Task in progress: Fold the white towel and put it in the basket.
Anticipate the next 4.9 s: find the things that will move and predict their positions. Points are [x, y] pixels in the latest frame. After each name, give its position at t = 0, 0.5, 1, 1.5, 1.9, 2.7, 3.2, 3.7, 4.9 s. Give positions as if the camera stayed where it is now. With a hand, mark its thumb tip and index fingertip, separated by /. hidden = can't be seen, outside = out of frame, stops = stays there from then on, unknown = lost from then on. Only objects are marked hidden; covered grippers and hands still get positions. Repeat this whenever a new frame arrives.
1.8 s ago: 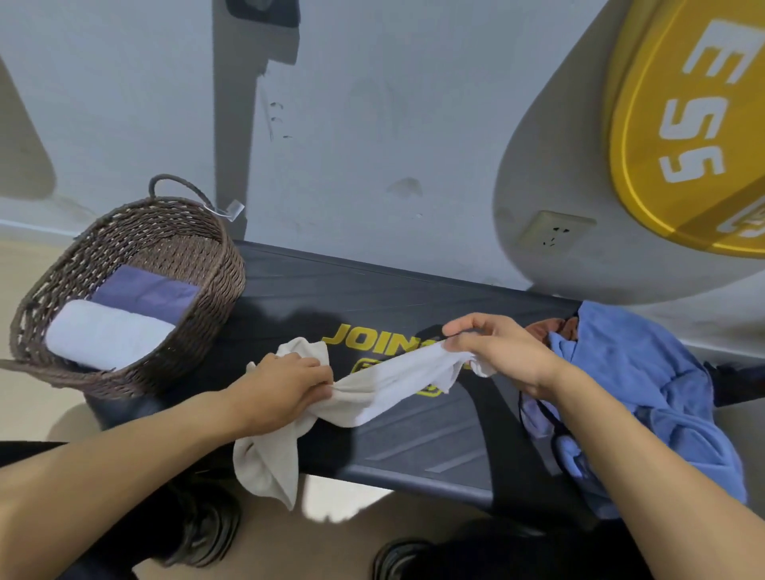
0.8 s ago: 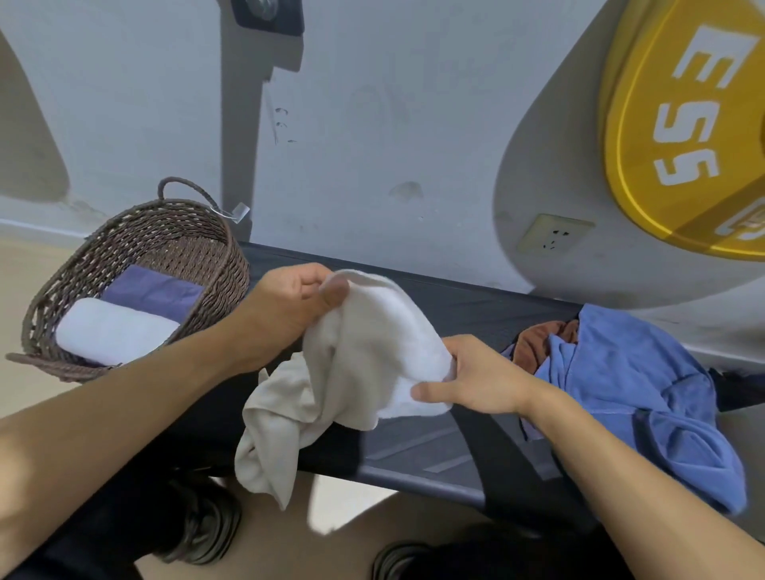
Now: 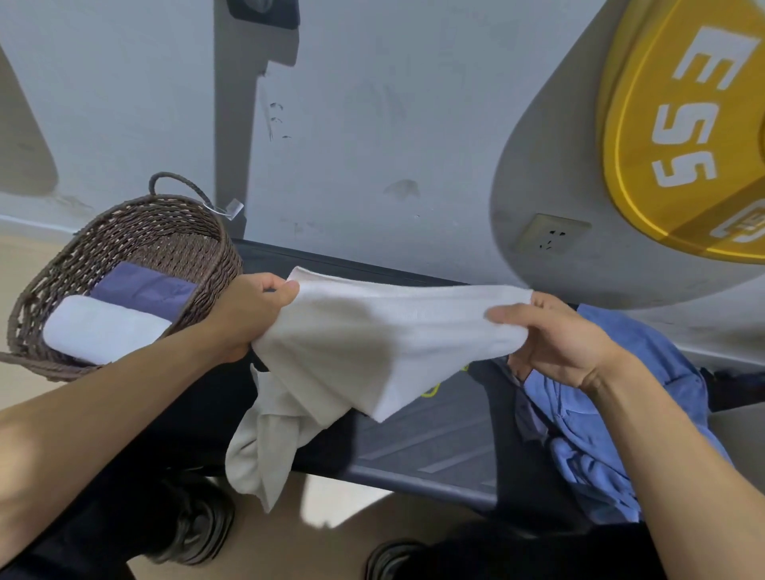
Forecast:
white towel: [353, 356] [344, 380] [348, 366] [347, 370] [334, 358] [361, 352] [364, 354] [363, 338] [374, 377]
left hand: [297, 283]/[298, 299] [317, 340]/[314, 340] [305, 306]/[286, 303] [332, 354]/[320, 355] [326, 360]/[292, 364] [342, 354]/[332, 354] [331, 382]/[329, 364] [341, 402]/[335, 403] [322, 378]/[321, 399]
right hand: [490, 319]/[465, 305] [433, 382]/[448, 382] [449, 341]/[458, 347] [441, 349]/[451, 362] [417, 383]/[426, 388] [388, 382]/[393, 368] [398, 381]/[407, 374] [398, 404]/[396, 402] [500, 443]/[448, 431]

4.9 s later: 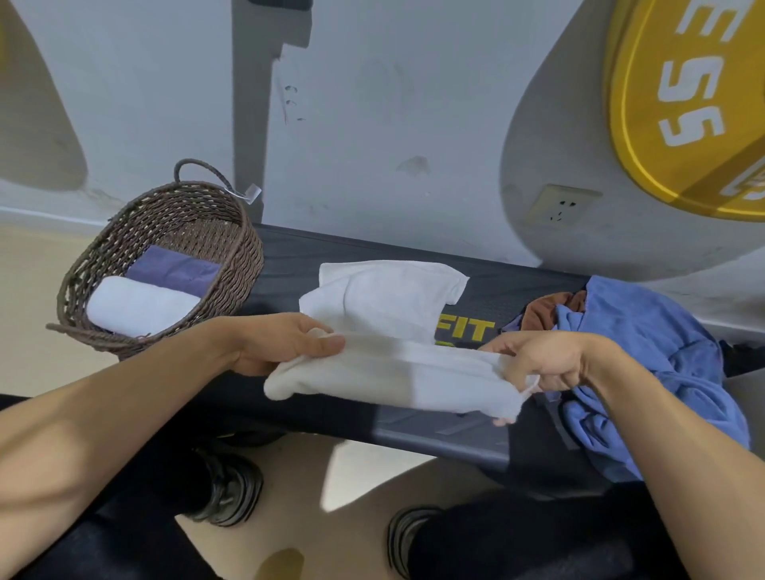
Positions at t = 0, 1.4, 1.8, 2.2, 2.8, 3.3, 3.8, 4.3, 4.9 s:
white towel: [392, 341] [406, 350] [399, 363] [392, 369] [383, 360] [347, 372] [344, 368] stops
left hand: [343, 341]/[342, 363] [340, 368]/[335, 372] [344, 387]/[339, 398] [330, 402]/[326, 407] [310, 412]/[290, 414] [248, 385]/[244, 388] [242, 398]/[216, 402] [257, 391]/[238, 400] [248, 399]/[209, 410]
right hand: [513, 398]/[463, 391] [497, 368]/[510, 376] [430, 337]/[430, 336] [353, 356]/[357, 352] [342, 295]/[351, 280] [336, 277]/[344, 279] [336, 268]/[353, 280] [322, 266]/[340, 266] [323, 286]/[340, 273]

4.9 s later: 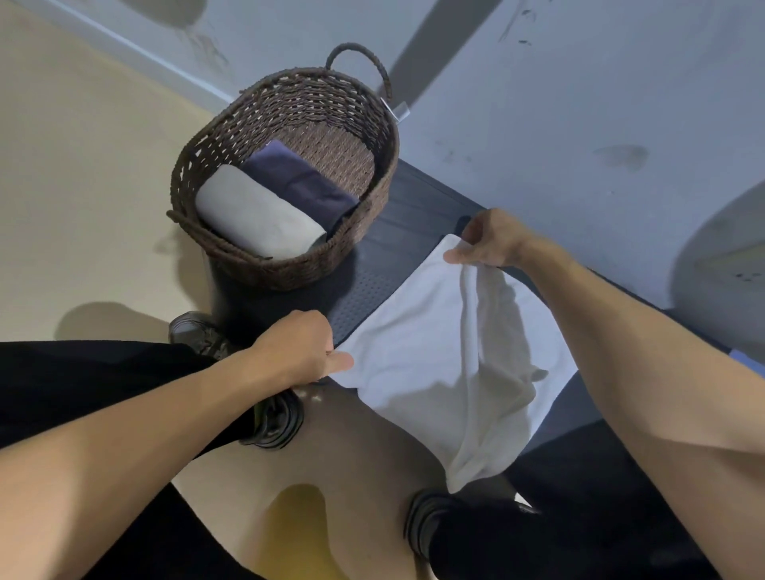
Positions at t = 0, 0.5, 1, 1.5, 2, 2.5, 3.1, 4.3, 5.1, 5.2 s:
white towel: [454, 359] [457, 356] [441, 340] [454, 338] [460, 342] [464, 345] [470, 338] [471, 334] [460, 341] [458, 339]
left hand: [346, 360]/[311, 363] [364, 357]/[336, 353] [339, 332]/[330, 339] [387, 324]/[383, 308] [413, 403]/[440, 356] [416, 442]/[433, 401] [427, 419]/[429, 398] [423, 403]/[423, 401] [422, 409]/[423, 367] [422, 409]/[422, 357]
right hand: [446, 257]/[468, 249] [446, 231]/[467, 245] [438, 198]/[443, 202] [516, 331]/[526, 353] [568, 345]/[584, 342] [461, 456]/[496, 459] [520, 429]/[536, 409] [541, 451]/[524, 453] [549, 366]/[557, 395] [554, 347]/[561, 374]

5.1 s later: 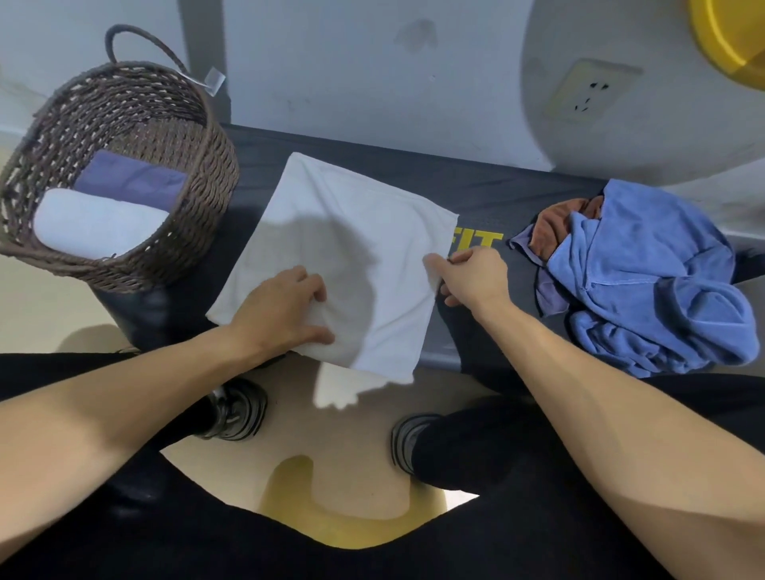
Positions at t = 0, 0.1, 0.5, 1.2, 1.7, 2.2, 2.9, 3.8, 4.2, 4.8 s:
white towel: [343, 265] [342, 265] [343, 272] [341, 272] [339, 273] [328, 262] [347, 263] [394, 271] [398, 263] [400, 260]
left hand: [332, 339]/[321, 302] [332, 339]/[318, 294] [350, 206]/[356, 193] [295, 178]/[292, 173] [297, 169]/[297, 176] [259, 159]/[250, 166] [253, 152]/[220, 166] [306, 170]/[301, 188] [321, 151]/[316, 155] [352, 222]/[361, 174]
right hand: [434, 257]/[450, 279] [432, 238]/[451, 260] [437, 234]/[446, 229] [436, 210]/[447, 199] [416, 220]/[404, 180] [437, 219]/[466, 212] [486, 192]/[487, 212] [503, 198]/[493, 210] [506, 173]/[520, 185] [449, 250]/[462, 209]

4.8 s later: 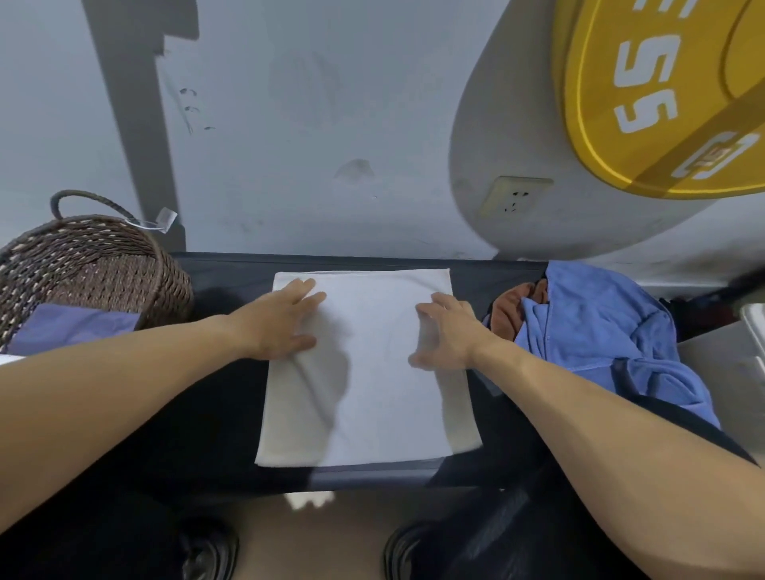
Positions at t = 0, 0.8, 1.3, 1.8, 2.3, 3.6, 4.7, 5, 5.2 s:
white towel: [367, 368] [367, 370] [364, 364] [365, 362] [366, 355] [365, 362] [377, 386] [376, 372] [378, 375]
left hand: [315, 336]/[319, 286] [304, 281]/[299, 276] [306, 264]/[297, 263] [314, 272]/[309, 273] [326, 259]/[325, 252] [257, 428]/[240, 444] [322, 499]/[329, 452] [325, 468]/[311, 451] [318, 428]/[311, 434]
right hand: [413, 356]/[420, 310] [429, 275]/[428, 267] [429, 272]/[434, 270] [439, 265]/[444, 266] [433, 263]/[434, 254] [462, 436]/[467, 435] [393, 491]/[393, 449] [396, 426]/[400, 436] [401, 483]/[399, 434]

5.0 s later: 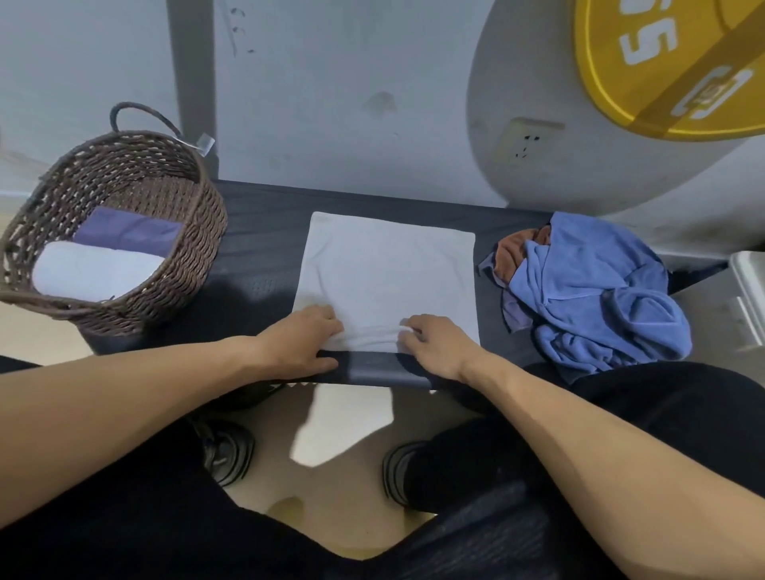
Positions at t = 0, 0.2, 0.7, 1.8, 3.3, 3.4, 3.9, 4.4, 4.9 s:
white towel: [387, 285] [388, 286] [372, 322] stops
left hand: [337, 362]/[326, 347] [334, 328]/[327, 330] [313, 338]/[299, 351] [294, 283]/[298, 289] [276, 281]/[266, 282] [283, 279]/[277, 268] [332, 332]/[342, 292] [375, 348]/[396, 312] [373, 349]/[393, 313]
right hand: [402, 331]/[404, 343] [403, 379]/[404, 342] [431, 343]/[454, 354] [442, 317]/[452, 311] [460, 311]/[480, 293] [454, 294]/[464, 273] [406, 351]/[425, 289] [428, 334]/[465, 333] [427, 330]/[436, 329]

